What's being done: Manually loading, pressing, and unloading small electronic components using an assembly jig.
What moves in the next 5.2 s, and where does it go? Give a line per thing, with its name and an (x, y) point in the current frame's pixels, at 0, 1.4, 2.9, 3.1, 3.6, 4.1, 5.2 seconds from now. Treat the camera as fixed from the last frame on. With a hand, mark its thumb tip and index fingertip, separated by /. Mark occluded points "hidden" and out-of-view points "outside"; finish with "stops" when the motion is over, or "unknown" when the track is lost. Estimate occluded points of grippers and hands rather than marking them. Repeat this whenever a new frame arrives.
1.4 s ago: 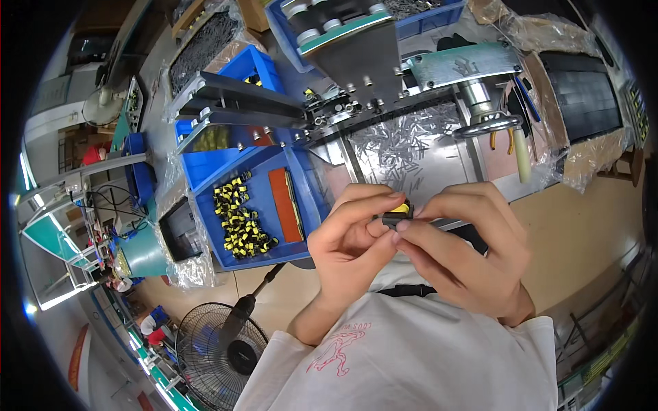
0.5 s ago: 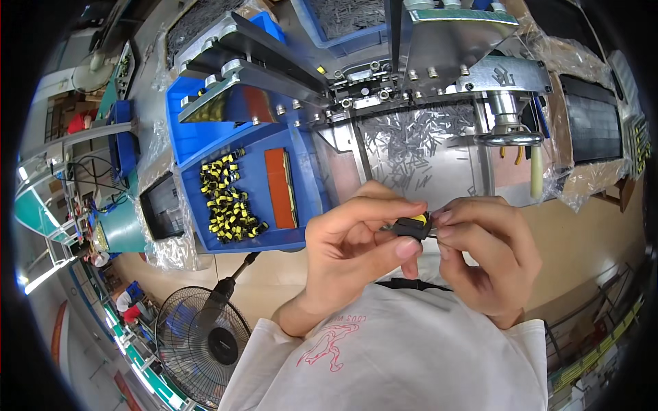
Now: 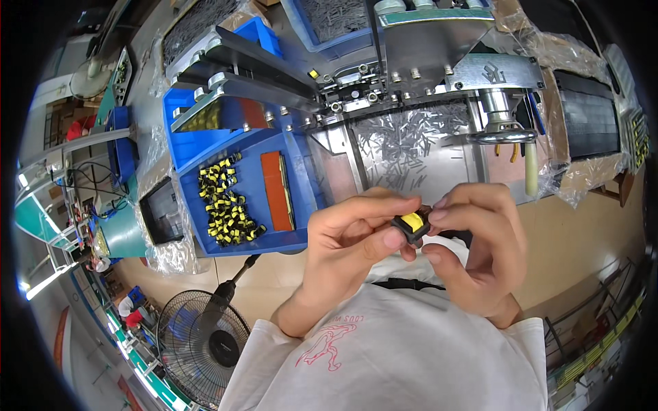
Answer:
small black and yellow transformer: (412, 225) (422, 231) (422, 203) (399, 190) (369, 165) (352, 92) hidden
metal handwheel with cream crank handle: (504, 136) (504, 136) (504, 136) (502, 141) (509, 152) (502, 145) (501, 143)
left hand: (396, 239)/(411, 199) (426, 248)/(411, 212) (405, 215)/(400, 199) (387, 200)/(379, 189) (370, 180)/(356, 168) (346, 117)/(348, 110) (345, 119)/(349, 105)
right hand: (418, 245)/(434, 215) (419, 241)/(439, 224) (485, 196)/(485, 161) (522, 175)/(530, 127) (514, 177)/(519, 130) (521, 180)/(518, 161) (512, 176)/(525, 153)

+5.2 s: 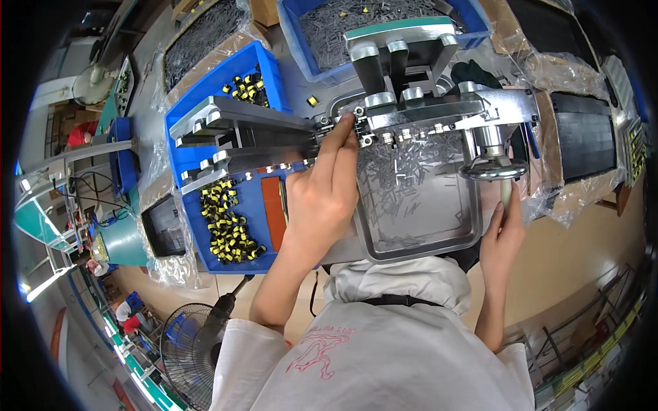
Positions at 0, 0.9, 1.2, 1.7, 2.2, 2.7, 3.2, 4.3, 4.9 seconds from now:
metal handwheel with cream crank handle: (493, 170) (511, 171) (513, 168) stops
left hand: (341, 154)/(345, 142) (370, 173)/(358, 193) (376, 171)/(361, 190) (384, 168)/(372, 186) (379, 187)/(375, 188) (385, 167)/(370, 192) (389, 170)/(371, 181) (386, 169)/(367, 178) (386, 174)/(372, 181)
right hand: (504, 201)/(518, 179) (521, 151)/(511, 164) (518, 155)/(510, 166) (519, 151)/(509, 164) (520, 149)/(510, 156) (514, 151)/(505, 161) (517, 151)/(506, 161) (519, 148)/(505, 162) (521, 148)/(507, 153)

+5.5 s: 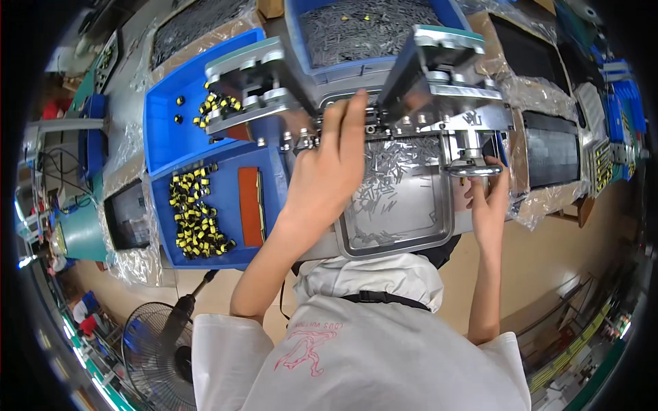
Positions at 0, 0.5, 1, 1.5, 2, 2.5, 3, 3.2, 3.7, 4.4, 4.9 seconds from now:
small black and yellow transformer: hidden hidden (305, 221) (292, 241) (281, 241) (276, 219) (283, 220) (280, 219) (285, 219) (313, 212) (344, 158)
left hand: (343, 145)/(358, 95) (332, 137)/(347, 86) (262, 219)/(325, 203) (241, 245)/(315, 221) (243, 249)/(306, 216) (260, 230)/(268, 212) (268, 225)/(271, 214) (263, 227)/(267, 214) (267, 227)/(271, 215) (305, 222)/(297, 214) (341, 171)/(333, 168)
right hand: (479, 176)/(487, 159) (474, 180)/(490, 159) (390, 190)/(383, 153) (356, 163)/(358, 120) (372, 155)/(365, 120) (369, 162)/(359, 122) (356, 154)/(340, 126) (352, 153)/(339, 127) (346, 159)/(341, 124) (464, 212)/(469, 180) (497, 192)/(507, 167)

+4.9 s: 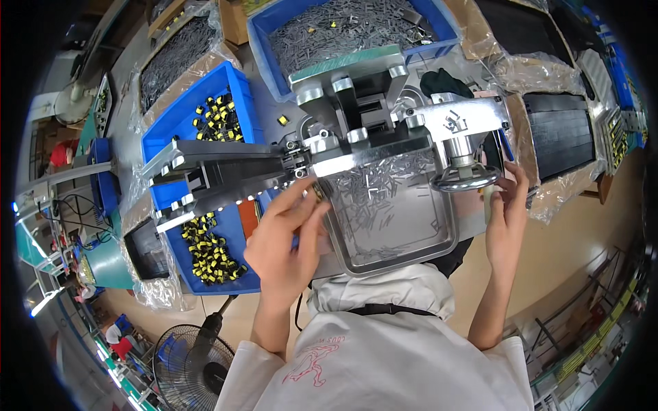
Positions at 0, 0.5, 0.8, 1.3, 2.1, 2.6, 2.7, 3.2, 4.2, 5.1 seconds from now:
small black and yellow transformer: (318, 191) (317, 154) hidden hidden hidden hidden hidden hidden hidden (285, 270)
metal handwheel with cream crank handle: (467, 180) (472, 187) (475, 185) (479, 184) (484, 178) (484, 176) (484, 176) (486, 177) (463, 179) (463, 179)
left hand: (317, 205)/(307, 204) (315, 179)/(312, 184) (319, 180)/(314, 177) (319, 174)/(315, 184) (326, 180)/(327, 193) (326, 181)/(329, 195) (326, 180)/(330, 196) (315, 178)/(328, 197) (327, 173)/(326, 136) (271, 274)/(294, 255)
right hand: (500, 193)/(509, 164) (487, 165)/(480, 166) (483, 158)/(470, 168) (482, 165)/(480, 175) (488, 164)/(483, 181) (490, 160)/(482, 180) (490, 160)/(482, 181) (493, 158)/(480, 172) (498, 189)/(510, 164) (344, 199)/(331, 155)

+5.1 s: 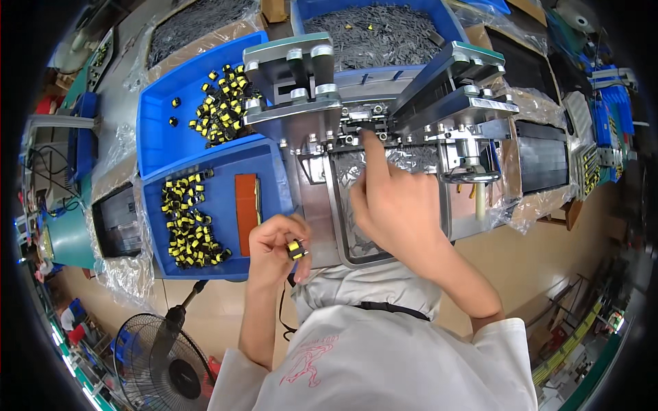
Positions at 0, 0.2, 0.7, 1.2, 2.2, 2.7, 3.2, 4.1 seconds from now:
left hand: (284, 250)/(305, 234) (276, 246)/(296, 232) (292, 241)/(302, 230) (300, 241)/(303, 231) (303, 246)/(308, 234) (304, 247)/(306, 233) (302, 246)/(304, 231) (299, 243)/(302, 231)
right hand: (369, 180)/(368, 136) (367, 171)/(367, 134) (368, 159)/(369, 135) (365, 160)/(358, 133) (370, 160)/(365, 133) (360, 167)/(362, 132) (370, 169)/(355, 136) (372, 168)/(360, 132)

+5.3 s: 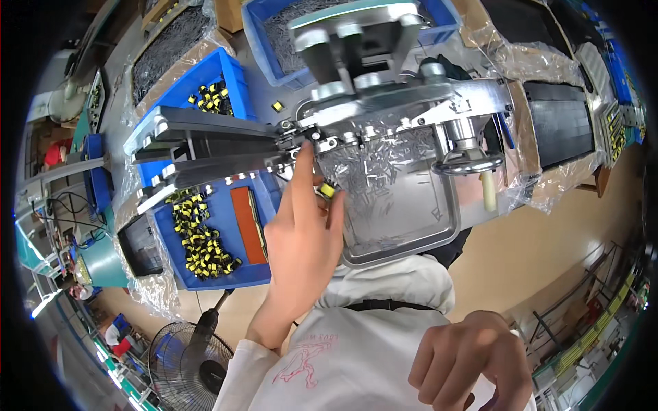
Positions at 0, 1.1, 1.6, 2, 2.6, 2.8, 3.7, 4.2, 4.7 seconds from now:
small black and yellow transformer: (327, 190) (348, 214) (344, 203) hidden hidden hidden hidden (336, 123) (217, 274)
metal handwheel with cream crank handle: (468, 164) (468, 164) (468, 164) (465, 163) (475, 161) (481, 162) (464, 153) (465, 157) (455, 191)
left hand: (340, 201)/(311, 152) (349, 229)/(336, 197) (347, 221)/(336, 192) (311, 182)/(308, 165) (334, 177)/(331, 145) (341, 175)/(338, 153) (335, 168)/(334, 145) (328, 171)/(330, 130) (210, 287)/(220, 248)
right hand: outside (540, 241)/(536, 224) (520, 172)/(525, 154) (488, 173)/(490, 147) (488, 152)/(489, 141) (485, 151)/(479, 150) (455, 152)/(449, 155) (456, 149)/(449, 157) (440, 223)/(446, 216)

